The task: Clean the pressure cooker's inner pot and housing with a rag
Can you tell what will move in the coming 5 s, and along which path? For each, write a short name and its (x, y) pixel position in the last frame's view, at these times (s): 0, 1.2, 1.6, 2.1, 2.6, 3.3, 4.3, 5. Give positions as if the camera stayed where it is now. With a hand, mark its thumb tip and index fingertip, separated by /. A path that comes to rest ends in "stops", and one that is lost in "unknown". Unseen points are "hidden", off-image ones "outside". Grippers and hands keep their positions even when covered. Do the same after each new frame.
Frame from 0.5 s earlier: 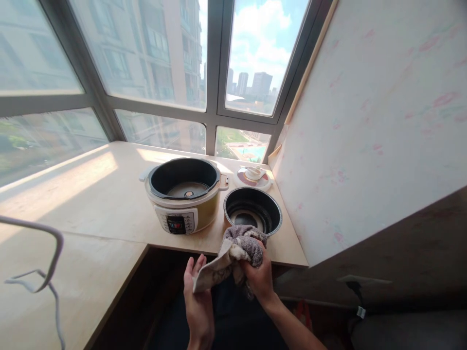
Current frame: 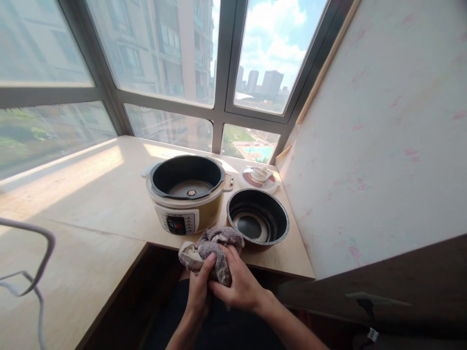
gray patterned rag: (212, 253) (226, 237) (229, 232) (232, 229) (238, 240) (235, 229) (243, 242) (236, 222)
black-lined inner pot: (258, 219) (264, 221) (269, 222) (273, 222) (274, 221) (272, 220) (271, 213) (270, 214)
left hand: (213, 254)/(208, 243) (229, 228)/(222, 221) (232, 223)/(227, 218) (236, 225)/(232, 212) (240, 245)/(232, 220) (236, 229)/(226, 209) (243, 250)/(232, 223) (237, 221)/(230, 203)
right hand: (211, 284)/(213, 244) (287, 225)/(279, 212) (290, 218)/(282, 209) (290, 212)/(278, 203) (285, 208)/(284, 203) (292, 232)/(292, 214) (287, 208)/(286, 203) (292, 222)/(287, 202)

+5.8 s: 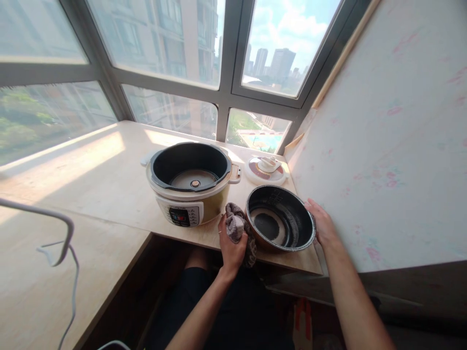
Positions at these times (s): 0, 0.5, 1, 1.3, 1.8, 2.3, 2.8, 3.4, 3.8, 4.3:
gray patterned rag: (238, 227) (243, 229) (238, 213) (241, 221) (247, 238) (243, 212) (240, 221) (247, 236) (243, 215) (242, 214)
left hand: (240, 230)/(227, 215) (246, 232)/(234, 212) (240, 214)/(239, 200) (242, 223)/(235, 206) (253, 244)/(239, 222) (243, 214)/(239, 197) (243, 222)/(237, 205) (251, 241)/(239, 219) (245, 217)/(241, 198) (242, 216)/(240, 197)
right hand: (301, 205)/(304, 198) (306, 228)/(307, 205) (307, 219)/(298, 198) (301, 209)/(292, 191) (300, 223)/(305, 207) (306, 222)/(299, 202) (297, 207)/(287, 190) (296, 211)/(300, 201) (305, 218)/(297, 200) (302, 211)/(292, 193)

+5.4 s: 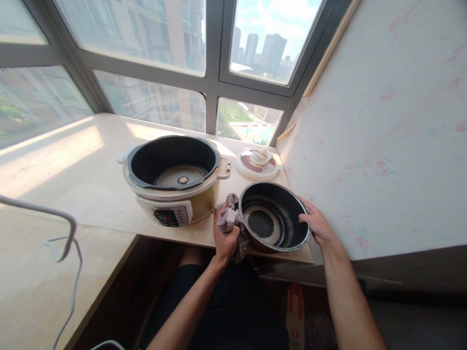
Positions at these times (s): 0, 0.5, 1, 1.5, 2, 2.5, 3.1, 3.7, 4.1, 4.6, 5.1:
gray patterned rag: (231, 223) (228, 214) (233, 200) (237, 189) (236, 189) (243, 213) (256, 262) (233, 257) (225, 258) (180, 227) (154, 147)
black-lined inner pot: (273, 217) (274, 219) (274, 218) (272, 218) (270, 218) (271, 215) (263, 205) (266, 203) stops
left hand: (235, 226)/(228, 204) (228, 212)/(229, 208) unknown
right hand: (299, 219)/(292, 196) (289, 203)/(274, 186) (288, 200)/(273, 185) (288, 201)/(273, 185) (287, 199)/(277, 185) (287, 199)/(281, 185) (288, 200)/(281, 188) (292, 199)/(292, 193) (296, 239)/(305, 230) (273, 230)/(270, 220) (244, 172)/(243, 165)

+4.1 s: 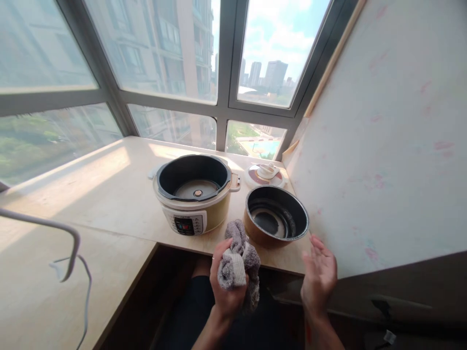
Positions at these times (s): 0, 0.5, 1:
gray patterned rag: (239, 262) (206, 227) (180, 166)
left hand: (240, 268)/(231, 242) (206, 234)/(200, 200) (182, 161)/(193, 144)
right hand: (304, 248)/(313, 240) (281, 237)/(278, 228) (253, 185)/(252, 179)

